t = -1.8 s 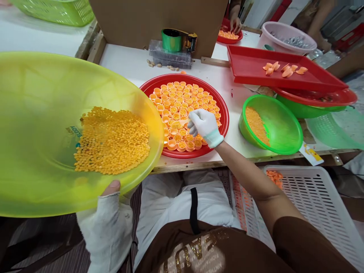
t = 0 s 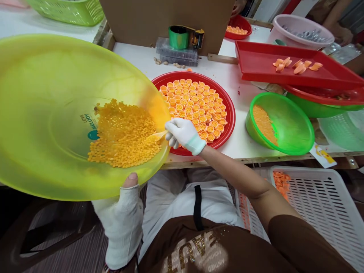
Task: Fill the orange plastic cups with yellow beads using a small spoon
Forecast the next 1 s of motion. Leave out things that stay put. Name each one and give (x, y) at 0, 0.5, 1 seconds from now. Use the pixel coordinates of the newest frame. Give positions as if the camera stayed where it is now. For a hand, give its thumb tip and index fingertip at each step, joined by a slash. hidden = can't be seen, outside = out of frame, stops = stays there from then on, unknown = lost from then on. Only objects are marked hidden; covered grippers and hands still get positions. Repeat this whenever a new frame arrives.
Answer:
large yellow-green plastic basin: (74, 118) (78, 127) (74, 122)
small pale plastic spoon: (159, 136) (185, 133) (171, 128)
left hand: (139, 172)/(109, 160) (135, 183)/(123, 178) (134, 176)/(94, 165)
right hand: (164, 126)/(166, 130) (189, 126)/(190, 132) (177, 117)/(179, 124)

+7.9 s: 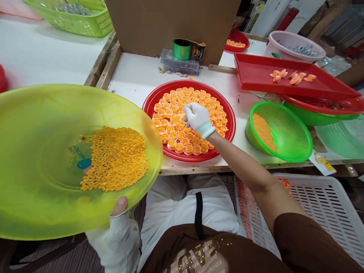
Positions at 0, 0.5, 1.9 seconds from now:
large yellow-green plastic basin: (69, 161) (65, 159) (61, 160)
small pale plastic spoon: (185, 118) (155, 138) (152, 139)
right hand: (183, 109)/(186, 115) (156, 130)/(159, 135) (151, 131)/(156, 136)

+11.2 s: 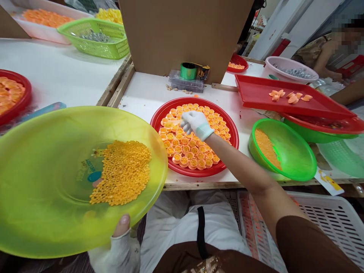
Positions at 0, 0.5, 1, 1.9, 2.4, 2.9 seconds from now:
small pale plastic spoon: (175, 123) (177, 112) (145, 170) (173, 118) (143, 172) (172, 123)
right hand: (181, 116)/(182, 120) (179, 110)/(178, 115) (145, 159)/(148, 164) (177, 112)/(178, 118) (144, 162)/(147, 167) (176, 116)/(176, 121)

